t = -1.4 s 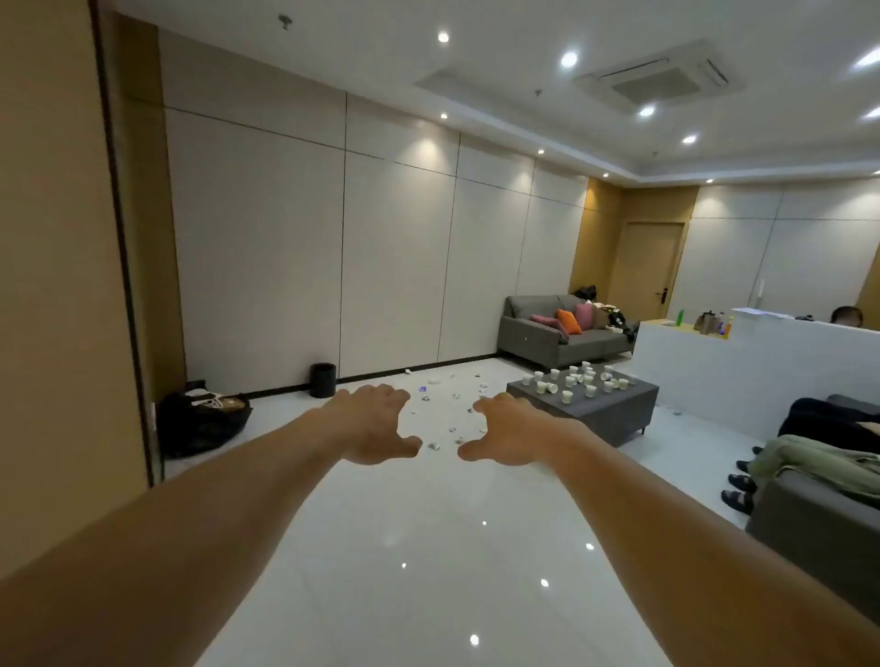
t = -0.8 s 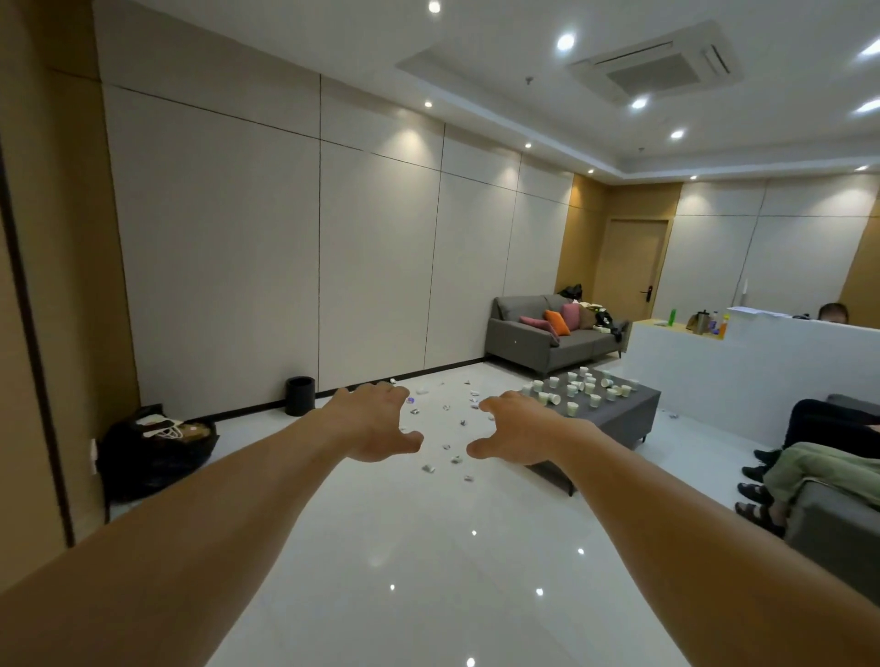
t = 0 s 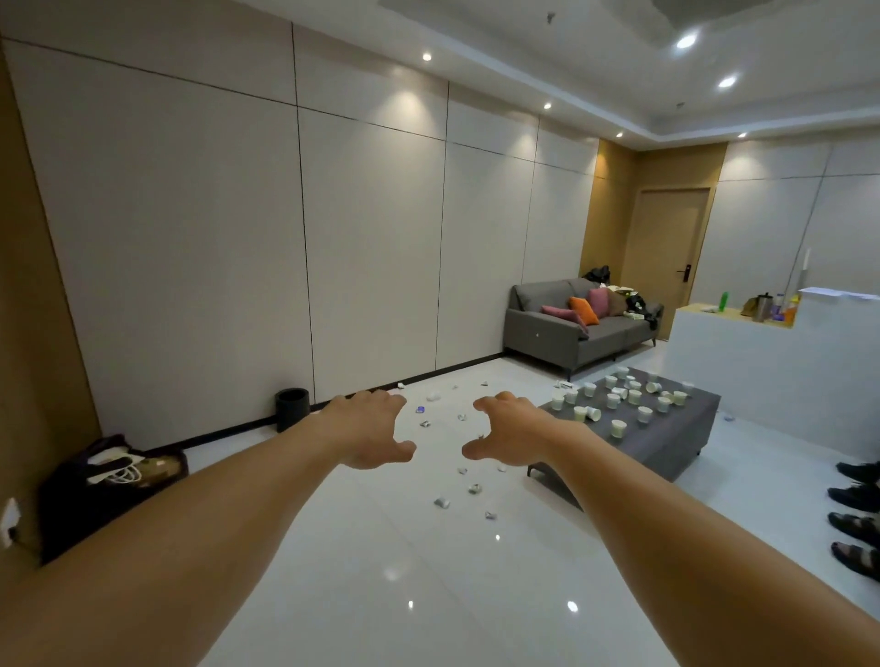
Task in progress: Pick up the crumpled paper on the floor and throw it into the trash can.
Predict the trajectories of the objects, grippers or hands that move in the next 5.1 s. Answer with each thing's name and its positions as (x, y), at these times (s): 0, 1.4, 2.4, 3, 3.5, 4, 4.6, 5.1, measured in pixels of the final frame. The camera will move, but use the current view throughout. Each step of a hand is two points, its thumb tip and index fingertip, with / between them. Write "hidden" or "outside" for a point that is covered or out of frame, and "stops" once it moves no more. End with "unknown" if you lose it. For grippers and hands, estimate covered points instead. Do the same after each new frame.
small crumpled lavender paper: (491, 516) (491, 516) (491, 516) (491, 516) (485, 514) (454, 462) (425, 482) (418, 430)
crushed blue and white paper cup: (441, 503) (441, 503) (441, 503) (441, 503) (441, 503) (441, 503) (436, 503) (430, 439)
left hand: (417, 443)/(402, 398) (462, 316)/(455, 305) (474, 369)/(468, 367) (473, 468)/(468, 469) (471, 493)/(468, 493) (454, 464)/(455, 460) (424, 482)/(424, 481) (414, 431)/(413, 433)
right hand: (463, 447)/(476, 397) (471, 324)/(474, 313) (480, 373)/(482, 371) (483, 485)/(483, 485) (488, 515)/(485, 514) (451, 460)/(455, 463) (440, 504)/(436, 499) (431, 441)/(428, 436)

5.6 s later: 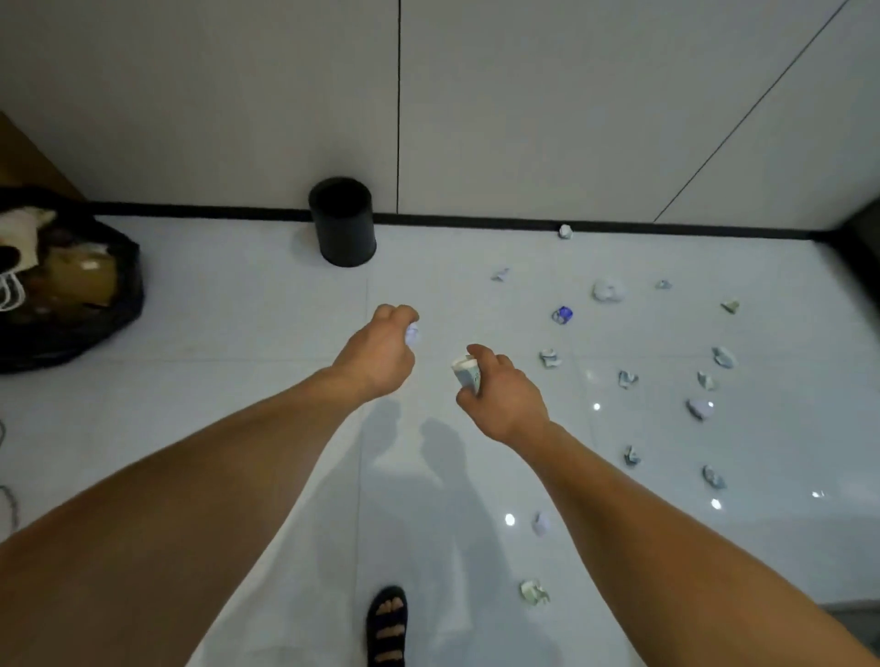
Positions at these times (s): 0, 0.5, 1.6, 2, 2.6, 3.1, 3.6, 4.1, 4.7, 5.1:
small crumpled lavender paper: (411, 333) (359, 202) (308, 127) (325, 184) hidden hidden hidden hidden hidden hidden
crushed blue and white paper cup: (467, 373) (428, 204) (336, 110) (344, 178) hidden hidden hidden hidden hidden hidden
left hand: (408, 331)/(413, 313) (359, 195)/(355, 177) (307, 114)/(306, 113) (327, 174)/(322, 171) (329, 125)/(327, 121) (403, 51)/(420, 45) (540, 171)/(582, 163) (665, 395)/(711, 394) (743, 512)/(762, 502) (658, 554)/(666, 537)
right hand: (462, 387)/(472, 345) (424, 223)/(428, 188) (334, 123)/(342, 115) (342, 180)/(351, 177) (342, 142)/(358, 138) (399, 71)/(430, 70) (527, 234)/(583, 243) (643, 459)/(714, 492) (710, 577)/(761, 597) (643, 610)/(663, 611)

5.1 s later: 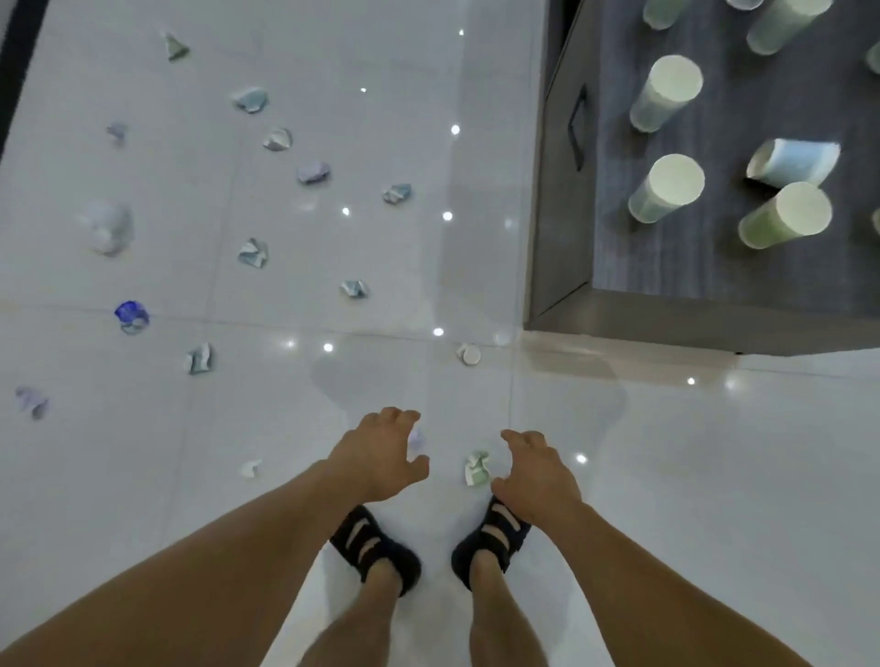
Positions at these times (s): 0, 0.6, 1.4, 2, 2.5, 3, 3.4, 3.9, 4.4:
crushed green and white paper cup: (477, 469) (474, 471) (357, 464) (299, 444) outside hidden hidden hidden outside
crumpled lavender paper ball: (415, 439) (415, 439) (415, 439) (352, 420) (47, 504) outside hidden outside outside
left hand: (428, 456)/(415, 407) (445, 482)/(440, 446) (361, 473)/(349, 446) (309, 451)/(290, 426) outside unknown
right hand: (497, 479)/(504, 429) (479, 472)/(482, 455) (401, 445)/(399, 413) (347, 432)/(342, 408) (30, 543)/(2, 490) outside unknown

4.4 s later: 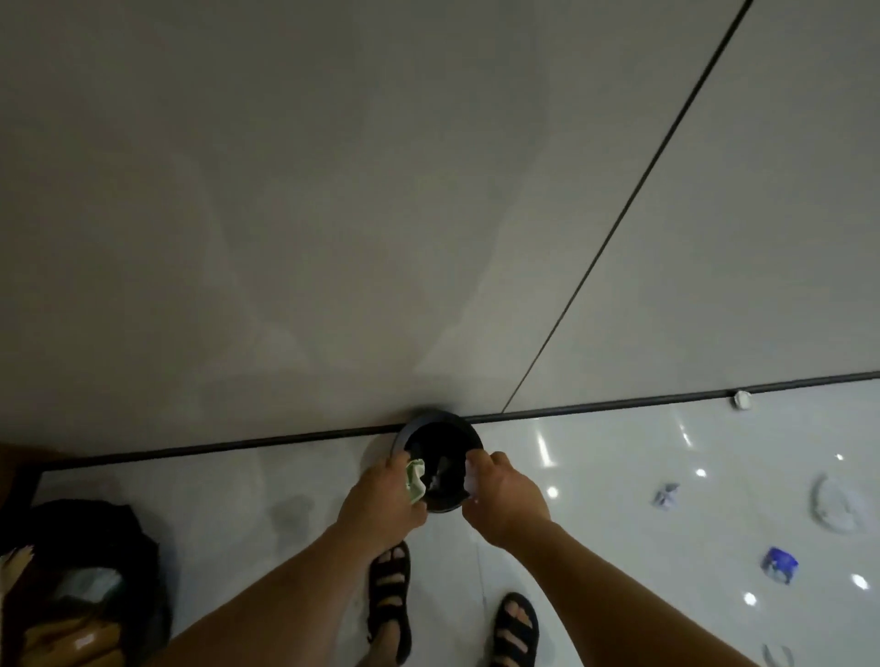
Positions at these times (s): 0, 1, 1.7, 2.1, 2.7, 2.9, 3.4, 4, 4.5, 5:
left hand: (425, 502)/(409, 455) (463, 456)/(463, 408) outside outside outside outside outside outside outside outside
right hand: (463, 498)/(467, 459) (500, 476)/(531, 449) outside unknown

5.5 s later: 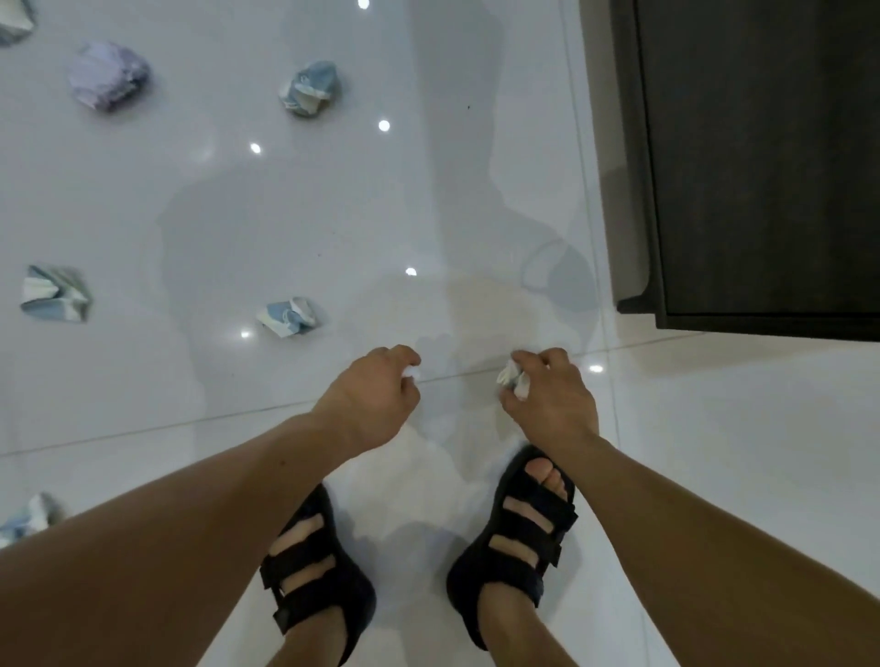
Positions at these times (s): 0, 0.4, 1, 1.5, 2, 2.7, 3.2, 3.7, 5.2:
small white paper scrap: (410, 371) (68, 214) hidden hidden hidden hidden hidden hidden hidden
crushed white paper cup: (514, 378) (420, 301) hidden hidden hidden hidden hidden hidden hidden
left hand: (412, 371)/(417, 352) outside/(126, 147) unknown
right hand: (505, 383)/(514, 351) (374, 349)/(407, 233) unknown

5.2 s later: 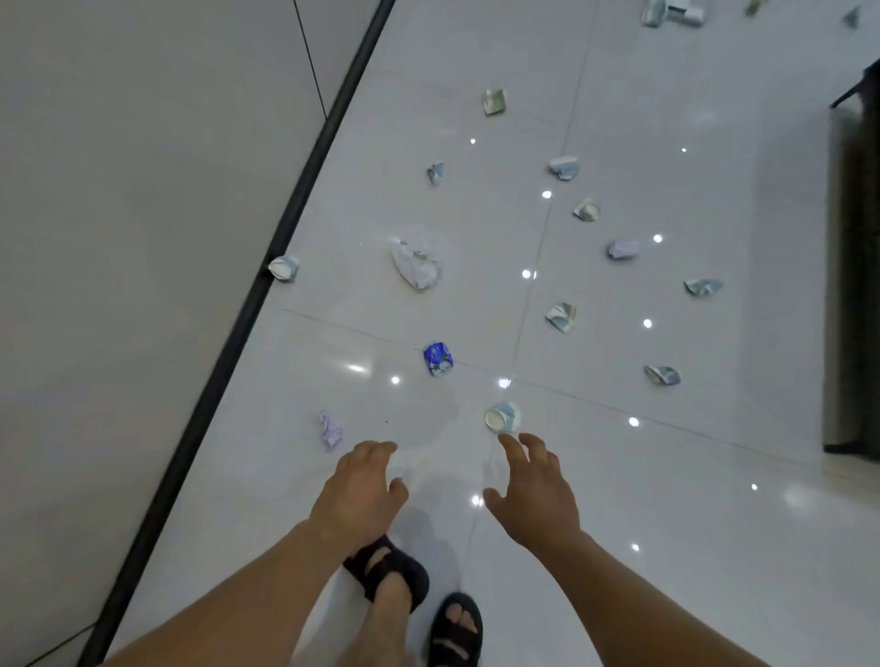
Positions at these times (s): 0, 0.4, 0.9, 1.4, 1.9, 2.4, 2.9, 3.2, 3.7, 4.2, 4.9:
crushed blue and white paper cup: (502, 417) (502, 417) (484, 421) (415, 400) (380, 424) (287, 431) (93, 648) outside outside outside hidden
crumpled bright blue wrapper: (437, 359) (437, 359) (437, 359) (437, 359) (430, 373) (339, 397) (141, 554) outside outside outside hidden
left hand: (400, 473)/(392, 437) (438, 428)/(431, 405) (454, 434)/(442, 414) (419, 401)/(401, 387) (385, 427)/(368, 412) (299, 434)/(272, 418) (104, 644)/(56, 642) outside outside outside (265, 502)/(242, 483)
right hand: (484, 487)/(504, 430) (497, 437)/(503, 398) (493, 430)/(491, 406) (445, 394)/(435, 355) (434, 376)/(429, 366) (335, 403)/(322, 382) (136, 566)/(116, 540) outside outside outside (340, 471)/(331, 428)

